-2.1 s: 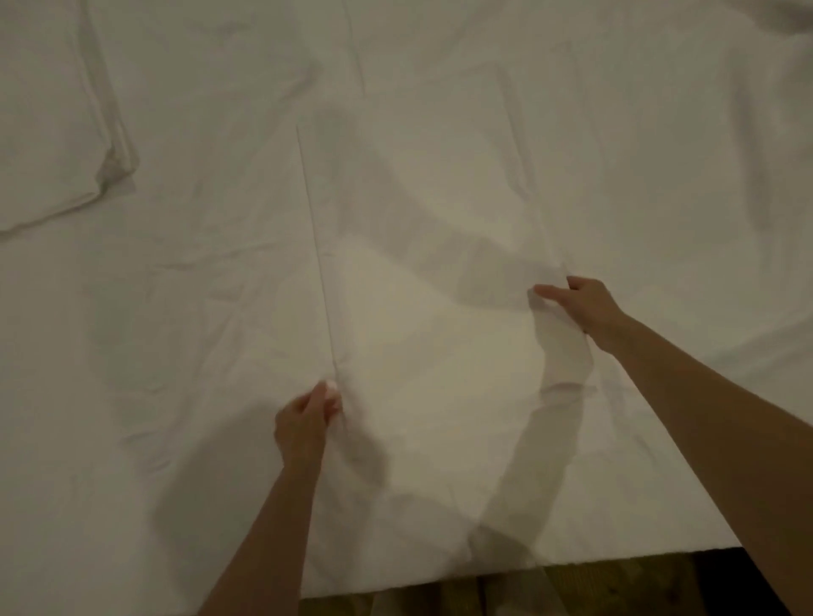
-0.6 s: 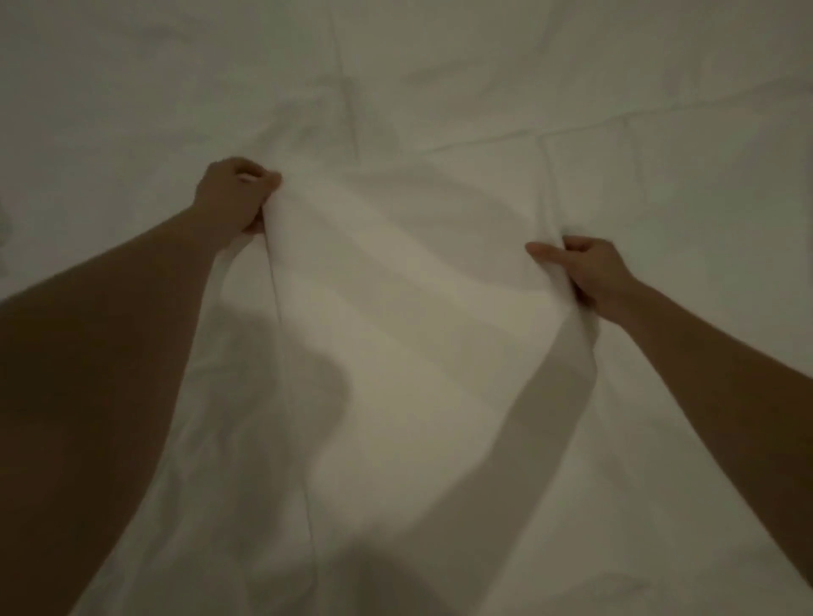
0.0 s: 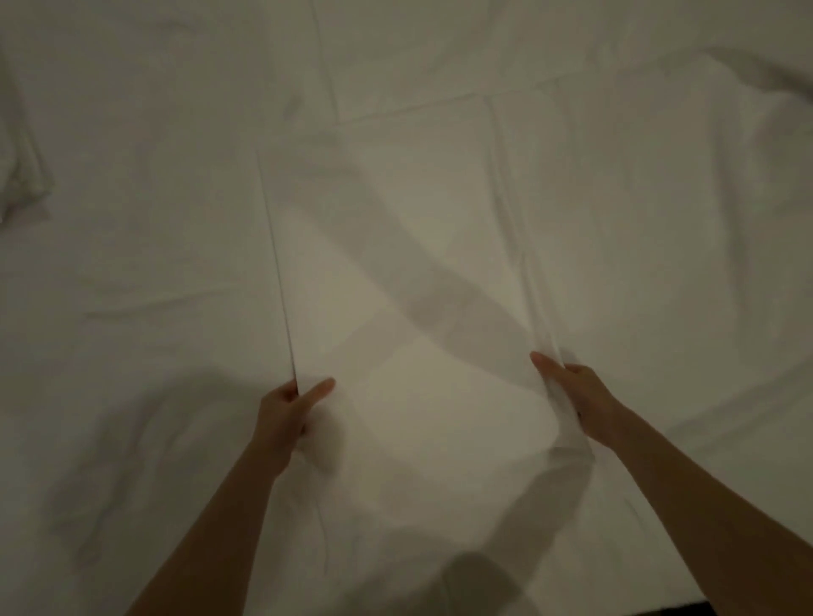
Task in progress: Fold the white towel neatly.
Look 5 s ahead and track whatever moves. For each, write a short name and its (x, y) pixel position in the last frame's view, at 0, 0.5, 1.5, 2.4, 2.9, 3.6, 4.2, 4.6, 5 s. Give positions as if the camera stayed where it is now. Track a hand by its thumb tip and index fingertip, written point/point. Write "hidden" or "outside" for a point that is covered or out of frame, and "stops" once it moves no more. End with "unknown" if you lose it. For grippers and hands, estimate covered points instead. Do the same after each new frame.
long white towel: (533, 279) (579, 288) (526, 280) (522, 342) (517, 327) (365, 336) (378, 369) (399, 382) (494, 376)
left hand: (340, 385)/(332, 390) (348, 450)/(342, 452) (321, 292)/(314, 299) (324, 336)/(320, 346) (322, 318)/(322, 329) (140, 330)/(150, 342) (148, 561)/(140, 569) (260, 581)/(258, 567) (402, 503)/(396, 506)
right hand: (529, 358)/(527, 378) (561, 445)/(564, 443) (458, 200)/(486, 156) (309, 452)/(370, 404) (346, 446)/(342, 442) (130, 480)/(148, 486) (360, 544)/(368, 541) (473, 513)/(473, 502) (554, 475)/(560, 480)

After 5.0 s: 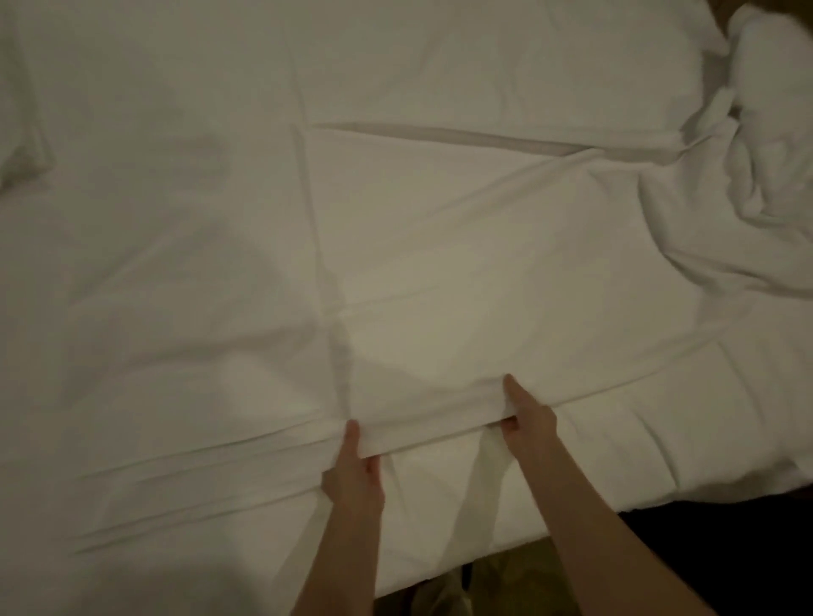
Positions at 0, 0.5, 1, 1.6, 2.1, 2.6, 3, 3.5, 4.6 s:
long white towel: (438, 298) (464, 293) (433, 279) (411, 253) (426, 218) (419, 224) (431, 252) (490, 260) (534, 265)
left hand: (364, 420)/(359, 427) (441, 454)/(448, 463) (400, 309)/(379, 276) (363, 156)/(347, 128) (370, 111)/(367, 119) (429, 154)/(416, 136) (492, 243)/(474, 215) (546, 412)/(529, 348) (543, 370)/(501, 327)
right hand: (496, 381)/(501, 386) (474, 427)/(470, 474) (429, 308)/(435, 275) (445, 149)/(444, 128) (476, 88)/(479, 101) (439, 166)/(436, 144) (485, 203)/(489, 182) (591, 353)/(593, 348) (670, 358)/(686, 370)

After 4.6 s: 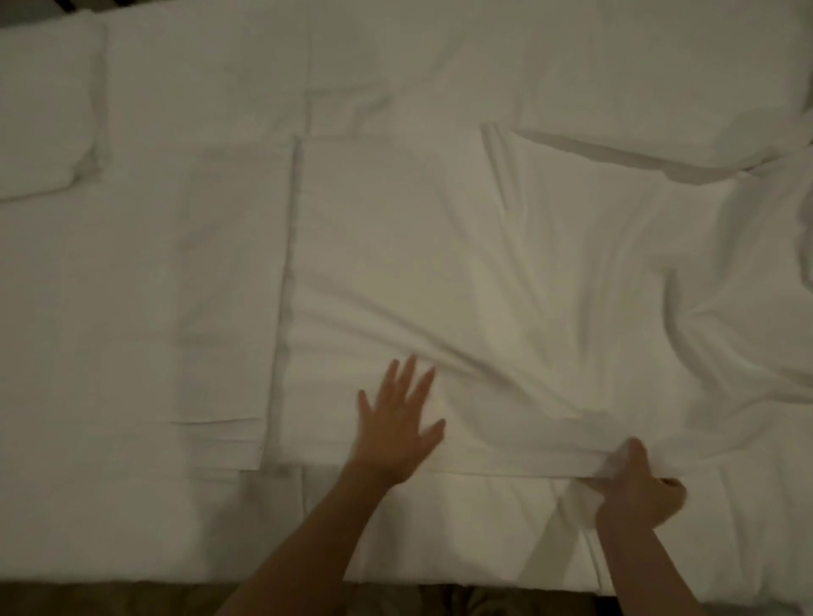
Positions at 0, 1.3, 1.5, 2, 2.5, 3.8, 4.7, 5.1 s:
long white towel: (483, 305) (354, 299) (314, 273) (451, 269) (535, 293) (494, 290) (471, 244) (472, 243)
left hand: (443, 423)/(430, 366) (102, 331)/(103, 319) (126, 291)/(139, 246) (432, 296)/(432, 212) (344, 327)/(319, 313) (321, 238)/(318, 248) (341, 135)/(338, 144) (333, 145)/(319, 148)
right hand: (627, 440)/(648, 458) (225, 332)/(253, 307) (184, 248)/(227, 243) (423, 133)/(426, 128) (500, 273)/(510, 269) (489, 204)/(496, 205) (474, 113)/(471, 118) (469, 129)/(472, 132)

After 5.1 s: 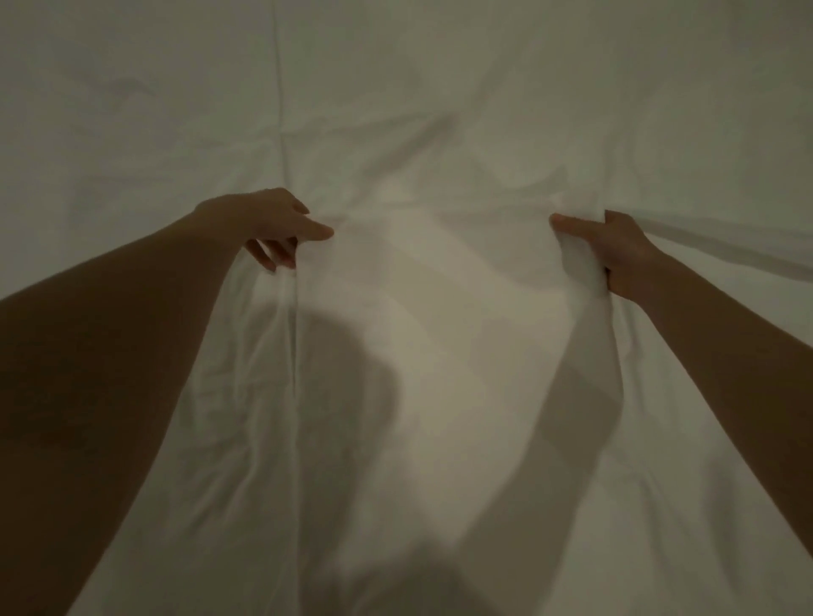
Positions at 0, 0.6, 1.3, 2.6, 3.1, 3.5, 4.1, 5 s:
long white towel: (559, 406) (548, 403) (550, 416) (659, 514) (612, 500) (535, 528) (209, 480) (322, 476)
left hand: (334, 235)/(310, 225) (329, 223)/(321, 230) (309, 334)/(307, 335) outside (324, 424)/(323, 420) (302, 413)/(301, 392) outside outside
right hand: (547, 217)/(552, 223) (548, 211)/(555, 221) (544, 300)/(550, 306) outside (286, 602)/(341, 540) (271, 532)/(289, 529) outside outside

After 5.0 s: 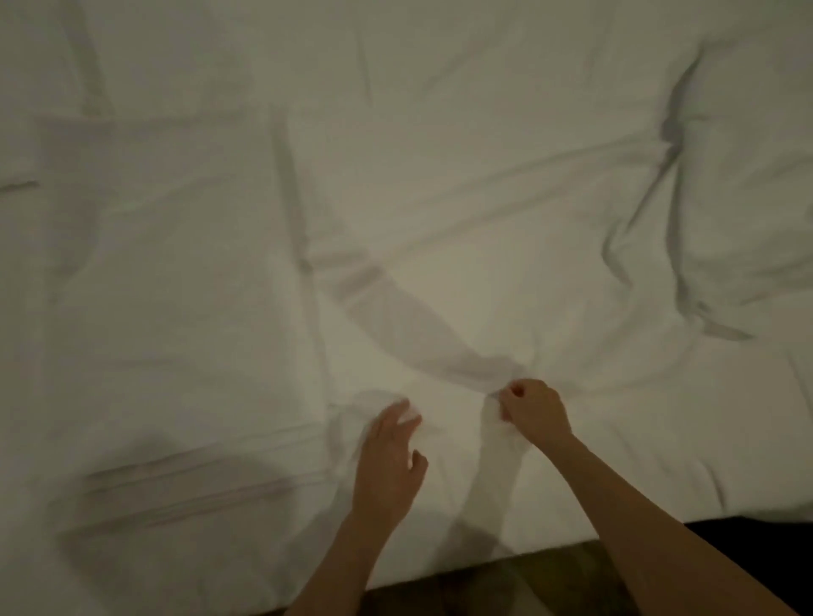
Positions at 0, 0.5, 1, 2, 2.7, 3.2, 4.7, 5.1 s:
long white towel: (419, 279) (468, 280) (456, 286) (497, 261) (492, 261) (492, 227) (659, 205) (705, 192)
left hand: (417, 452)/(422, 423) (460, 395)/(454, 388) (489, 414)/(474, 411) (586, 422)/(582, 423) (459, 167)/(449, 158) (456, 80)/(451, 83) outside/(738, 213) outside
right hand: (505, 394)/(508, 415) (599, 330)/(585, 327) (599, 370)/(602, 369) (634, 384)/(635, 390) (559, 140)/(557, 130) (562, 61)/(563, 65) (812, 221)/(807, 208) outside

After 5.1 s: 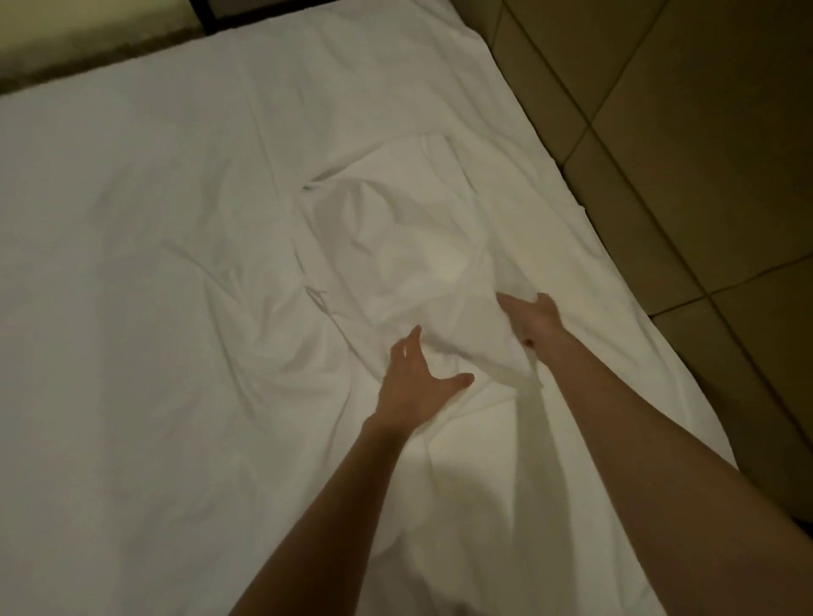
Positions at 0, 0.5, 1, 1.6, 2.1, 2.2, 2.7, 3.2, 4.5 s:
long white towel: (267, 356) (224, 370) (183, 385) (115, 403) (293, 389) (285, 390) (277, 399) (301, 396) (377, 389)
left hand: (472, 371)/(415, 318) (318, 344)/(328, 345) (208, 392)/(216, 379) (248, 296)/(273, 305) (463, 405)/(478, 399) (405, 488)/(428, 494) (362, 482)/(374, 471) (323, 472)/(344, 446) (362, 513)/(362, 491)
right hand: (485, 293)/(511, 299) (354, 305)/(361, 295) (296, 304)/(306, 307) (272, 371)/(279, 334) (525, 381)/(497, 371) (522, 381)/(501, 369) (542, 382)/(522, 376) (561, 314)/(558, 305) (674, 435)/(665, 433)

